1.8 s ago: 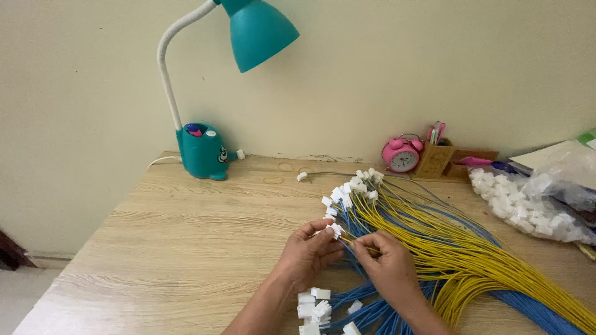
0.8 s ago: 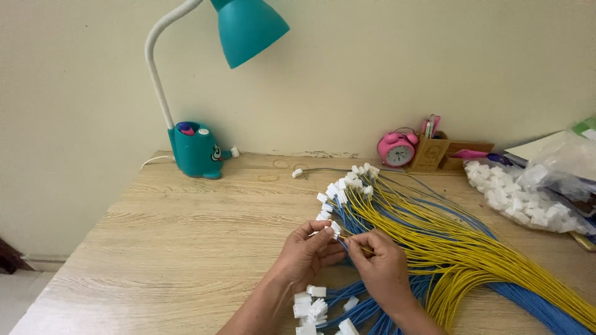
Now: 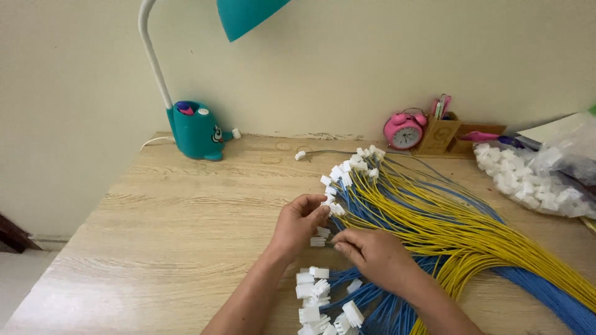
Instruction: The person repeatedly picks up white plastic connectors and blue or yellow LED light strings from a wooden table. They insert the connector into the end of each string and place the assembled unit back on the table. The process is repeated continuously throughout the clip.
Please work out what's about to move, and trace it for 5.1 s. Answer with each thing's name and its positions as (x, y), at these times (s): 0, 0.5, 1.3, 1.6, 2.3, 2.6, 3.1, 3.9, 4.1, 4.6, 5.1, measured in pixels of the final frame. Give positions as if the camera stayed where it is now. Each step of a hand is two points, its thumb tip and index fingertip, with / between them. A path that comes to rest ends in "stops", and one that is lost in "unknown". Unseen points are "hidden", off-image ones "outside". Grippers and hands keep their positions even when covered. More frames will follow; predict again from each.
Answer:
white connector with blue wire: (323, 233) (324, 229) (325, 222) (321, 211) (325, 213) (325, 213) (325, 213) (331, 211) stops
yellow wire: hidden hidden hidden hidden hidden hidden outside (351, 225) stops
left hand: (327, 208)/(328, 202) (326, 209)/(327, 214) (317, 200)/(332, 207) (331, 211)/(331, 211) (325, 212)/(328, 207) (324, 212)/(327, 205) (326, 212)/(327, 205) (325, 206)/(329, 203) (324, 208)/(330, 205) stops
right hand: (337, 247)/(334, 248) (341, 262)/(337, 262) (349, 240)/(349, 249) (347, 237)/(351, 244) (412, 316)/(410, 316) outside outside (360, 228)/(358, 232) (363, 229)/(362, 232) (368, 231)/(368, 233) (368, 228)/(369, 239)

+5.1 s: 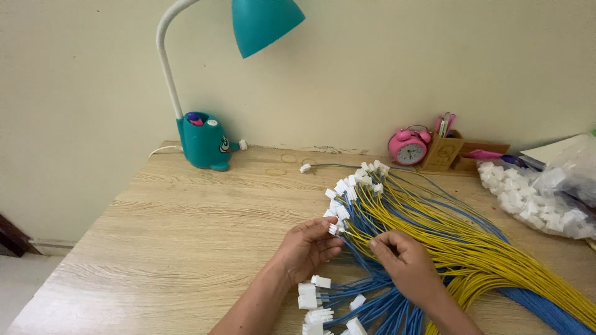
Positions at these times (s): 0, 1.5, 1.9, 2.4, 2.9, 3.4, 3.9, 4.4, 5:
right hand: (373, 242)/(374, 254) (367, 245)/(375, 262) (364, 245)/(372, 262) (359, 238)/(365, 254) (358, 241)/(365, 257) (358, 241)/(363, 255) (358, 242)/(355, 248) (355, 238)/(352, 238) (352, 265)/(357, 266)

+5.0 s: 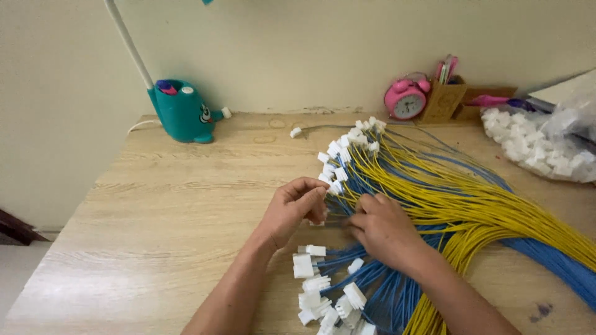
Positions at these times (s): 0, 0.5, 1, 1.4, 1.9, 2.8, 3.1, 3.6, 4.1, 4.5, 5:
white connector with blue wire: hidden hidden (312, 249) (318, 239) (321, 197) (331, 198) (330, 197) (330, 195) (329, 193) stops
yellow wire: hidden hidden hidden hidden hidden hidden hidden hidden (389, 189) (366, 187) (360, 199)
left hand: (326, 190)/(329, 188) (330, 196)/(338, 201) (340, 238)/(346, 222) (329, 220)/(338, 215) (321, 218)/(333, 193) (324, 193)/(332, 192) (323, 192)/(331, 192) (322, 192)/(330, 192) (324, 191)/(330, 187) (326, 189)/(331, 183) (326, 187)/(333, 182)
right hand: (350, 229)/(355, 229) (349, 249)/(355, 248) (358, 220)/(353, 236) (355, 227)/(354, 237) (356, 218)/(361, 228) outside/(405, 332) (406, 328)/(409, 328) (399, 313)/(405, 313) (398, 187)/(391, 198) (375, 193)/(370, 195) (367, 205)/(363, 206)

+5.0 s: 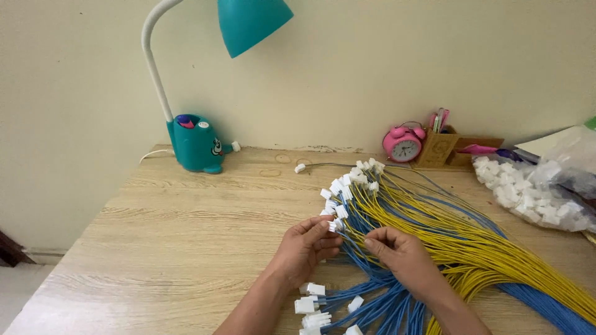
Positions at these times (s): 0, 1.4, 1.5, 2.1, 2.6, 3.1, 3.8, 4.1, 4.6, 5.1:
white connector with blue wire: (333, 226) (339, 230) (339, 230) (344, 236) (345, 236) (346, 238) (341, 235) (343, 230) (347, 217) (347, 217)
left hand: (328, 223)/(334, 218) (333, 226)/(338, 227) (334, 226)/(338, 225) (339, 233)/(341, 230) (341, 234)/(342, 232) (341, 235)/(343, 235) (337, 234)/(339, 231) (336, 231)/(332, 225) (339, 232)/(345, 238) (342, 241)/(341, 262)
right hand: (366, 242)/(362, 243) (368, 247)/(368, 246) (369, 246)/(369, 247) (369, 249)/(368, 250) (365, 247)/(363, 244) (363, 246)/(360, 245) (350, 259)/(347, 247) (356, 256)/(353, 252) (344, 282)/(340, 277) (337, 298)/(335, 296)

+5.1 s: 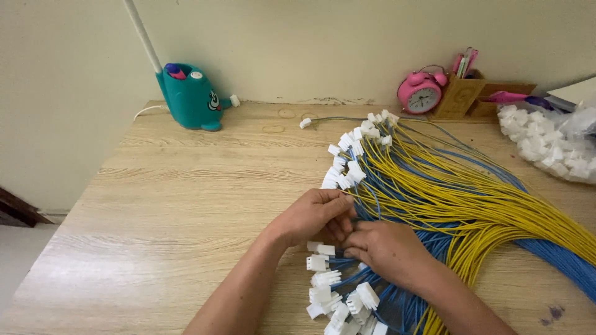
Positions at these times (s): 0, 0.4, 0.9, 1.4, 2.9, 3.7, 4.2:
white connector with blue wire: hidden (336, 204) (334, 212) (334, 216) (334, 208) stops
left hand: (353, 197)/(351, 218) (333, 175)/(351, 191) (349, 186)/(353, 199) (350, 192)/(354, 190) (345, 186)/(349, 185) stops
right hand: (346, 253)/(344, 251) (362, 218)/(362, 228) (363, 215)/(364, 226) (374, 218)/(371, 220) (383, 207)/(377, 208) (383, 214)/(395, 231) (378, 212)/(389, 230)

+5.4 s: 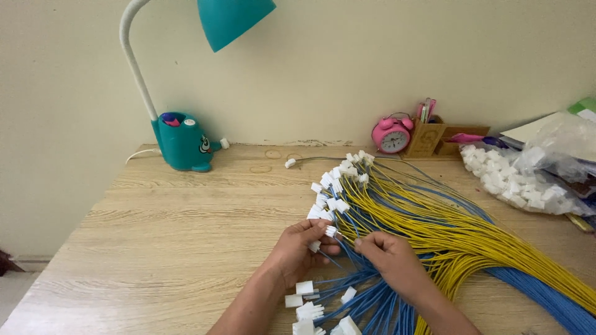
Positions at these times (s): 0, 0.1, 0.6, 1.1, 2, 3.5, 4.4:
white connector with blue wire: (331, 231) (331, 231) (332, 231) (333, 230) (337, 233) (334, 229) (362, 205)
white connector with blue wire: (315, 246) (315, 246) (315, 246) (317, 246) (320, 249) hidden (310, 222)
left hand: (323, 224)/(330, 225) (325, 225)/(330, 225) (326, 222)/(330, 224) (327, 223)/(330, 222) (333, 226)/(334, 224) (334, 226)/(333, 222) (315, 222)/(312, 210)
right hand: (357, 240)/(359, 256) (356, 241)/(359, 257) (354, 242)/(369, 258) (355, 242)/(366, 258) (351, 242)/(350, 253) (337, 260)/(332, 253) (356, 230)/(358, 224)

